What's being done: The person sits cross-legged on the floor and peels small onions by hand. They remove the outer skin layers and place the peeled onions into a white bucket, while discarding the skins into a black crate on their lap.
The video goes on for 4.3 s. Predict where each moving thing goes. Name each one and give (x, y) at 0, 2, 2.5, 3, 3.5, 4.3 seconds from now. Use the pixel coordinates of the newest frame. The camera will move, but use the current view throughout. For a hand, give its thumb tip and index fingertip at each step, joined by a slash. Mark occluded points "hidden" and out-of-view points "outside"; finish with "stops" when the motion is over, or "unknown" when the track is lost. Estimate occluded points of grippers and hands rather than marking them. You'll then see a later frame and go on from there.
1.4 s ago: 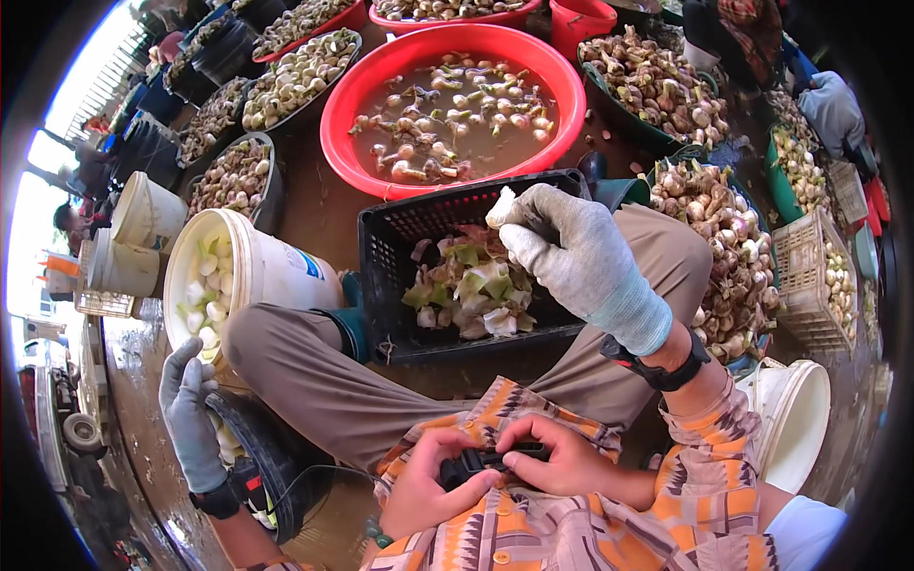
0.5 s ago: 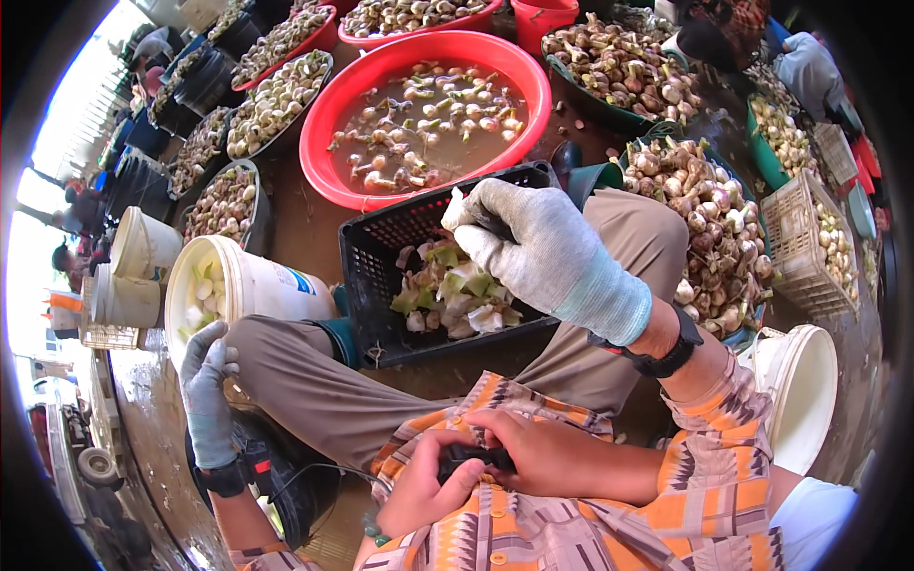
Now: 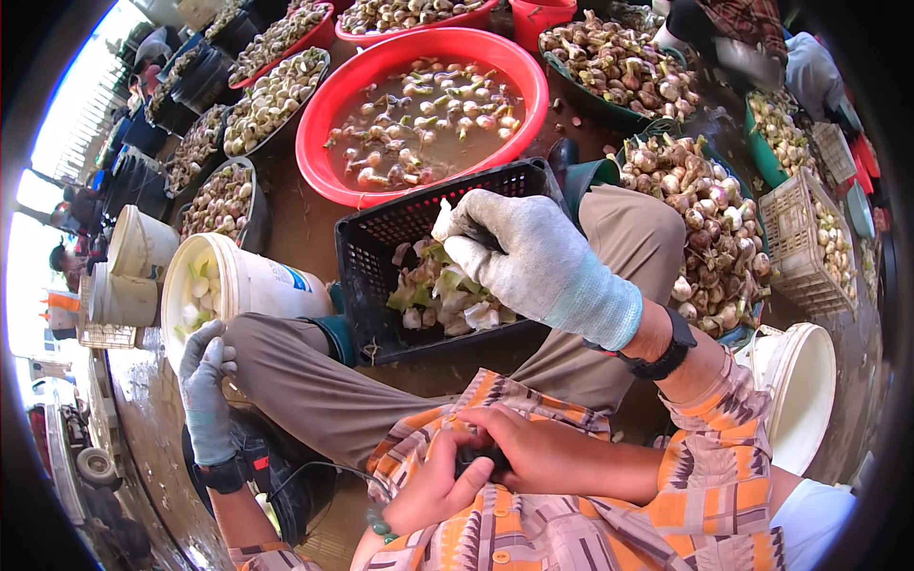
small white onion with green stem: hidden hidden hidden hidden (375, 185) (385, 267)
scrap of white onion skin: (444, 220) (409, 257) hidden hidden hidden hidden
left hand: (217, 341)/(221, 326) (170, 271)/(171, 261) (304, 170)/(306, 164) (349, 143)/(346, 145) (379, 187)/(373, 178) (390, 257)/(378, 253)
right hand: (450, 238)/(452, 231) (415, 265)/(418, 259) (442, 245)/(446, 238) (464, 194)/(469, 191) (493, 190)/(499, 191) (410, 291)/(406, 257)

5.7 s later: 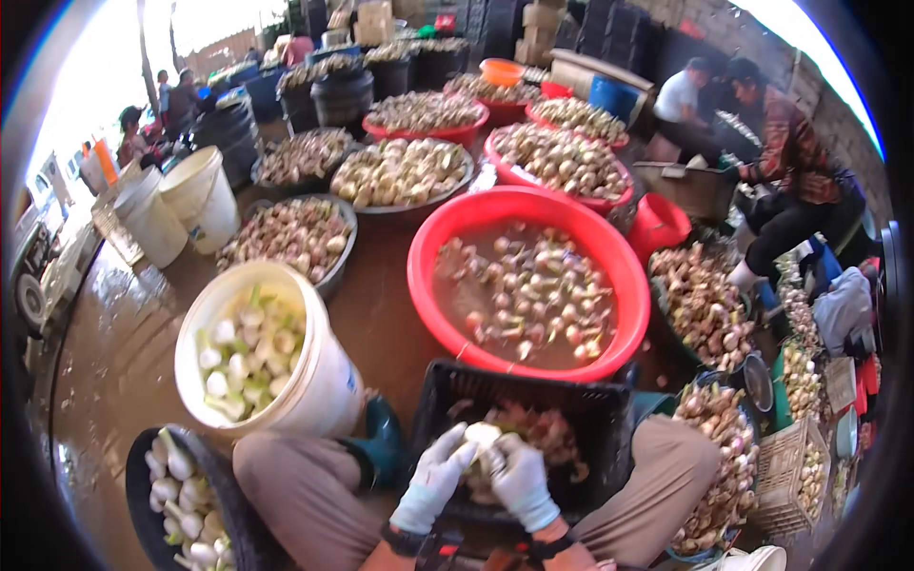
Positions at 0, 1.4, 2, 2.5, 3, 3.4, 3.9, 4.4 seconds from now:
left hand: (465, 449)/(460, 429) (474, 441)/(466, 432) (469, 445)/(464, 441) (474, 450)/(465, 446) (454, 436)/(472, 445) (382, 277)/(405, 265) (522, 349)/(513, 331) (494, 330)/(486, 320)
right hand: (485, 451)/(486, 446) (498, 443)/(508, 438) (525, 435)/(525, 435) (500, 443)/(503, 445) (529, 450)/(532, 436) (545, 438)/(540, 435) (542, 437)/(535, 433) (545, 431)/(538, 429)

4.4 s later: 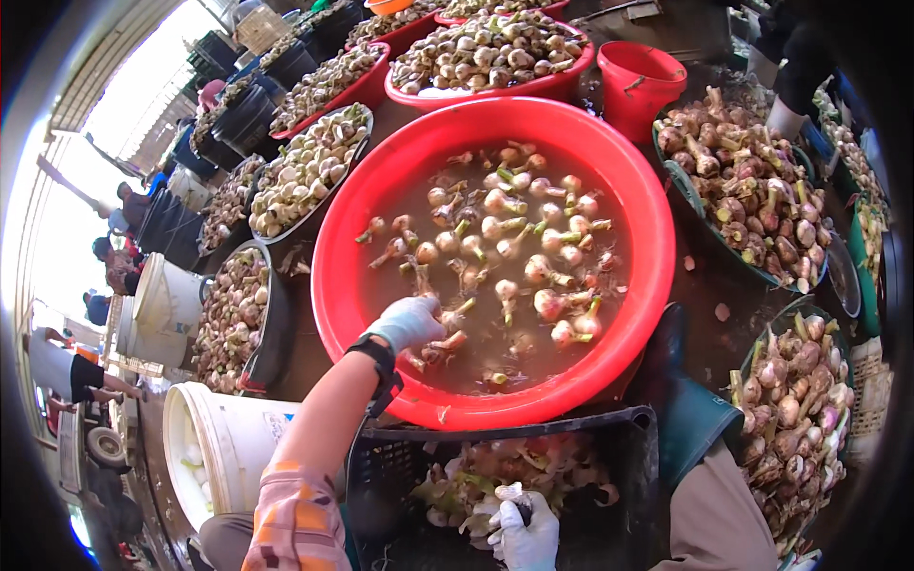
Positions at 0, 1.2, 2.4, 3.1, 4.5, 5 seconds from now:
small onion with long green stem: (433, 347) (387, 559) (404, 547) (398, 549) (429, 549) (406, 545)
left hand: (442, 333)/(435, 316) (346, 533)/(396, 552) (377, 525)/(415, 525) (374, 526)/(402, 531) (422, 558)/(434, 533) (404, 557)/(404, 525)
right hand: (507, 502)/(501, 494) outside/(412, 543) (431, 559)/(449, 543) (422, 561)/(421, 530) (447, 542)/(448, 531) (430, 557)/(442, 537)

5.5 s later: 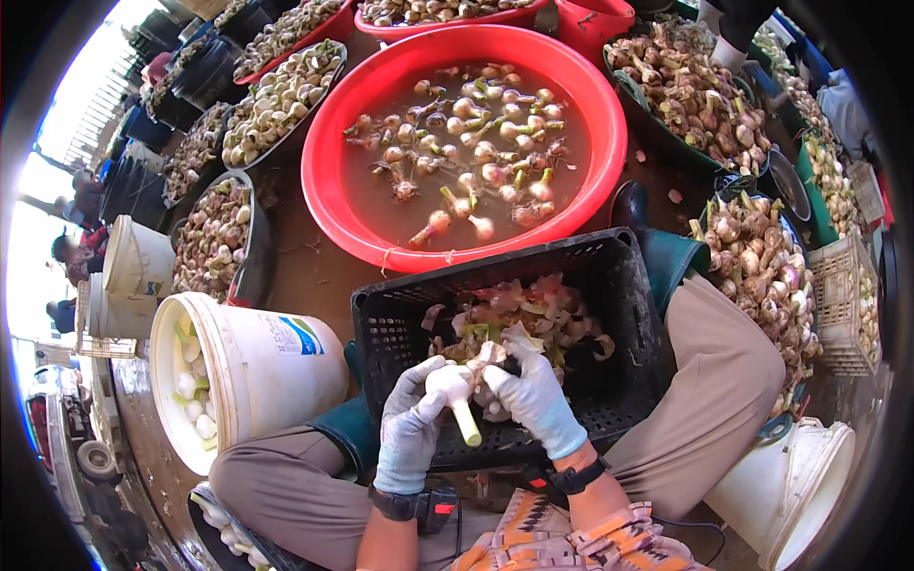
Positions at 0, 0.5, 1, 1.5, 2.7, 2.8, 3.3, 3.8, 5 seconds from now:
small onion with long green stem: (450, 385) (444, 386) (443, 389) (454, 391) (185, 377) hidden hidden hidden hidden
small yellowish onion with stem: hidden hidden hidden hidden hidden hidden hidden (475, 222) (423, 412)
left hand: (443, 398)/(440, 363) (449, 398)/(438, 365) (457, 405)/(442, 373) (448, 403)/(445, 365) (198, 392)/(197, 356) (167, 350)/(176, 305) (479, 178)/(478, 151) (479, 222)/(476, 212) (403, 363)/(442, 400)
right hand: (484, 375)/(483, 368) (474, 380)/(476, 366) (475, 385)/(476, 372) (493, 369)/(483, 359) (502, 346)/(504, 354) (508, 348)/(510, 351) (537, 337)/(532, 342) (518, 355)/(501, 356) (463, 411)/(449, 399)

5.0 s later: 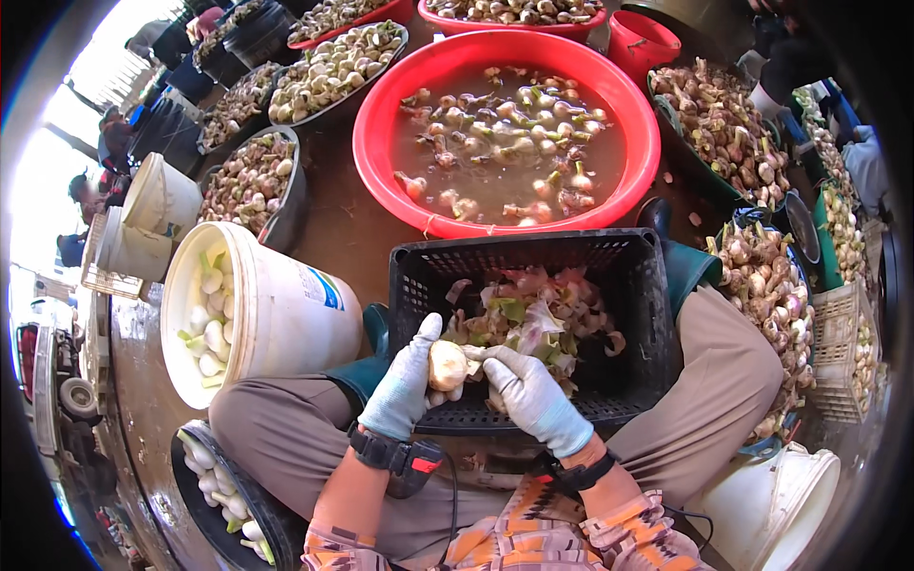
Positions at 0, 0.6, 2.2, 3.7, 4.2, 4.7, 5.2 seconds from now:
small yellowish onion with stem: (446, 365) (474, 367) (477, 335) hidden hidden hidden hidden
small tan onion with stem: hidden hidden hidden hidden (532, 229) (508, 208) (457, 341)
left hand: (435, 314)/(464, 358) (481, 355)/(484, 350) (475, 347)/(472, 308) (227, 213)/(250, 184) (542, 235)/(538, 215) (505, 192)/(513, 187) (439, 334)/(458, 318)
right hand: (487, 368)/(473, 357) (497, 367)/(503, 360) (498, 341)/(500, 337) (557, 309)/(553, 314) (553, 314)/(548, 316) (571, 305)/(557, 284) (482, 360)/(484, 327)

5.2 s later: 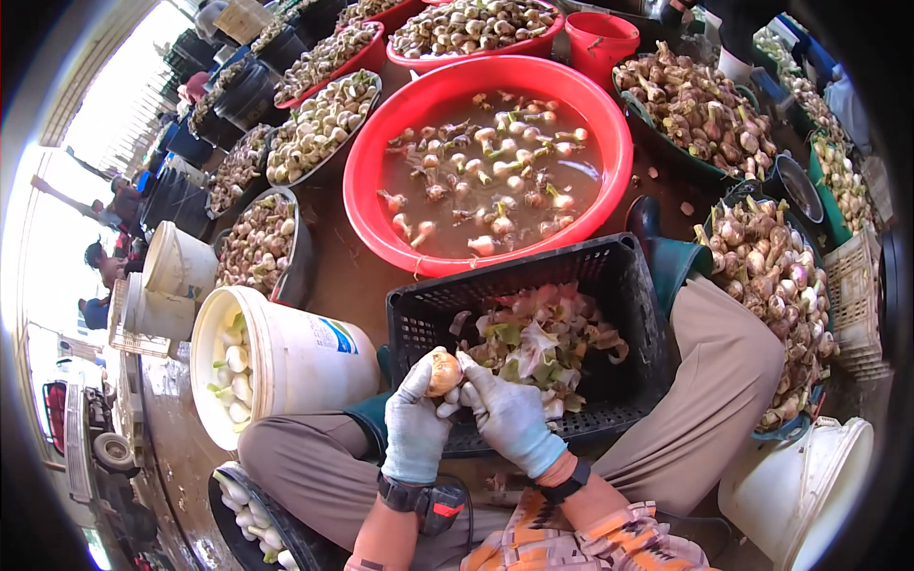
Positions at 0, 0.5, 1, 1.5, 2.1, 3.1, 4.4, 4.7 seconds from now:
small tan onion with stem: (441, 373) (448, 369) (451, 370) (467, 367) (511, 350) (489, 346) (486, 357) (486, 359)
left hand: (422, 368)/(442, 351) (431, 361)/(446, 346) (437, 362)/(449, 355) (457, 360)/(472, 355) (488, 361)/(483, 346) (501, 384)/(478, 352) (488, 378)/(492, 360) (482, 375)/(493, 368)
right hand: (467, 387)/(466, 357) (483, 379)/(490, 368) (476, 388)/(475, 359) (498, 378)/(506, 368) (530, 353)/(521, 346) (508, 358)/(514, 355) (513, 366)/(516, 357) (553, 324)/(557, 326)

